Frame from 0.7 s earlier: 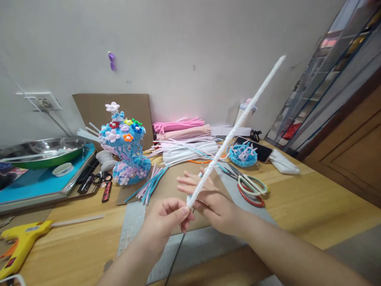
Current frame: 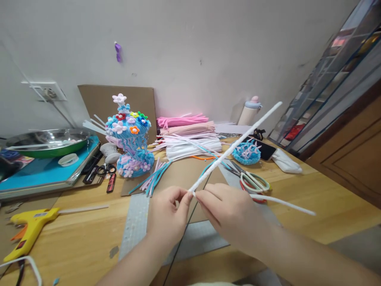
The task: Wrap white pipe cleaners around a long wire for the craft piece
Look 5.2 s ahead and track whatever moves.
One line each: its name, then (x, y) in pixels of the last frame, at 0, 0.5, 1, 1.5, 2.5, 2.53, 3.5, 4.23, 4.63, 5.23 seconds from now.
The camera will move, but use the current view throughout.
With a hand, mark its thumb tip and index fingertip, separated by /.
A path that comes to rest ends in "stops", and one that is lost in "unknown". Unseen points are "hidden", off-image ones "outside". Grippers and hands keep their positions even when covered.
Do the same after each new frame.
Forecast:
long wire wrapped in white pipe cleaner: (235, 145) (281, 161) (240, 126) (228, 102) (246, 145) (245, 150) (249, 154) (238, 144) (230, 135) (233, 151)
long blue pipe cleaner: (210, 165) (210, 165) (210, 165) (210, 165) (210, 165) (210, 165) (210, 165) (252, 210) (239, 197) (212, 167)
left hand: (192, 192)/(191, 203) (196, 205)/(198, 209) (191, 192)/(193, 201) (195, 192)/(197, 203) (190, 190)/(189, 201) (190, 191)/(189, 201) (187, 192)/(187, 197) (185, 189)/(185, 197) (182, 186)/(183, 194) (186, 190)/(188, 195)
right hand: (204, 198)/(201, 204) (197, 191)/(205, 197) (223, 208)/(213, 222) (199, 194)/(190, 196) (199, 186)/(202, 192) (199, 186)/(202, 193) (188, 170)/(187, 178) (250, 205)/(253, 209) unknown

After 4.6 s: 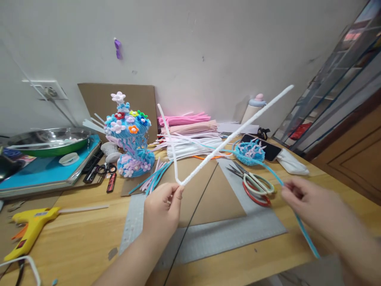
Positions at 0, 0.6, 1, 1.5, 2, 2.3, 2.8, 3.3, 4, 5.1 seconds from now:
long wire wrapped in white pipe cleaner: (233, 136) (236, 152) (240, 173) (254, 180) (257, 191) (322, 193) (273, 212) (334, 202) (334, 217) (290, 208)
long blue pipe cleaner: (250, 207) (235, 184) stops
left hand: (182, 188)/(182, 197) (186, 193)/(188, 198) (190, 197)/(193, 200) (193, 199)/(192, 196) (202, 189)/(208, 183) (208, 204)/(209, 206) (206, 198)/(206, 206) (206, 215)/(209, 219) (212, 226)/(213, 236) (206, 208)/(204, 219)

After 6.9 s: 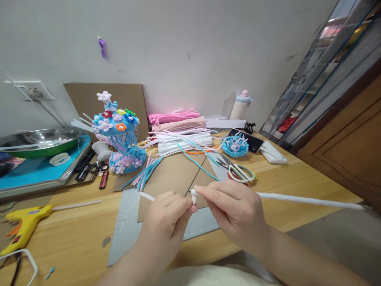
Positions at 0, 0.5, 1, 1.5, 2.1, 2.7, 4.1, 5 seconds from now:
long wire wrapped in white pipe cleaner: (271, 196) (244, 189) (262, 197) (238, 189) (257, 189) (265, 199) (244, 195) (223, 186)
left hand: (192, 205)/(191, 219) (189, 194)/(187, 209) (196, 204)/(195, 219) (187, 195)/(187, 204) (184, 195)/(186, 206) (190, 204)/(190, 219) (190, 202)/(196, 207) (184, 194)/(189, 193)
right hand: (208, 196)/(195, 189) (205, 205)/(193, 207) (204, 194)/(197, 192) (202, 206)/(192, 210) (206, 205)/(192, 207) (207, 197)/(192, 193) (202, 192)/(191, 193) (190, 195)/(194, 194)

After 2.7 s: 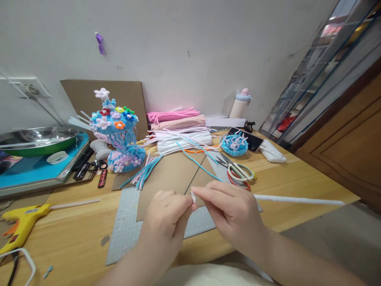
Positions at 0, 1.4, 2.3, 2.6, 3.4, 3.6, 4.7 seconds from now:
long wire wrapped in white pipe cleaner: (265, 198) (244, 194) (223, 185) (234, 190) (250, 179) (244, 193) (247, 185)
left hand: (190, 203)/(189, 218) (189, 201)/(196, 206) (183, 193)/(189, 192) (184, 201)/(189, 202) (173, 187)/(168, 196) (189, 204)/(191, 199) (195, 206)/(190, 216)
right hand: (206, 196)/(191, 192) (202, 191)/(191, 192) (189, 194)/(194, 193) (191, 199)/(195, 201) (201, 193)/(196, 197) (195, 202)/(197, 205) (195, 203)/(193, 208)

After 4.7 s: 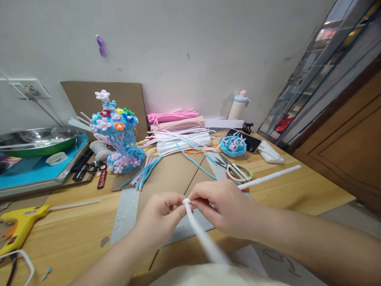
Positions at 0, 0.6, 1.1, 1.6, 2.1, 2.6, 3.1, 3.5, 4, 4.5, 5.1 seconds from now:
long wire wrapped in white pipe cleaner: (245, 185) (246, 197) (243, 201) (247, 185) (249, 176) (241, 173) (222, 159) (179, 106) (271, 155) (214, 205) (216, 213)
left hand: (194, 206)/(190, 216) (188, 213)/(184, 227) (184, 210)/(189, 204) (188, 201)/(185, 220) (189, 202)/(187, 211) (190, 207)/(182, 219) (194, 223)/(195, 230) (190, 206)/(191, 206) (191, 220)/(200, 223) (178, 191)/(177, 190) (172, 196)/(175, 199)
right hand: (195, 203)/(193, 208) (193, 214)/(194, 220) (193, 206)/(197, 218) (198, 210)/(196, 214) (199, 199)/(200, 205) (194, 204)/(197, 212) (194, 215)/(194, 217) (214, 177)/(205, 176) (213, 220)/(194, 213) (184, 192)/(182, 197) (175, 191)/(178, 192)

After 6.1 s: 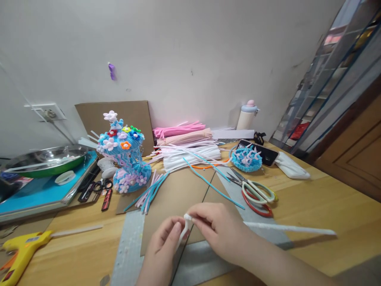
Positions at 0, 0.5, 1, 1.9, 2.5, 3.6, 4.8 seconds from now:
long wire wrapped in white pipe cleaner: (259, 226) (257, 227) (260, 231) (263, 227) (274, 237) (282, 246) (270, 262)
left hand: (183, 222)/(188, 228) (182, 232)/(185, 230) (189, 244)/(194, 245) (186, 237)/(188, 235) (195, 249)/(195, 254) (183, 237)/(184, 244) (180, 230)/(181, 228)
right hand: (194, 219)/(189, 225) (199, 231)/(202, 244) (199, 244)/(213, 260) (215, 236)/(213, 245) (215, 247)/(218, 259) (211, 245)/(205, 245) (193, 232)/(181, 233)

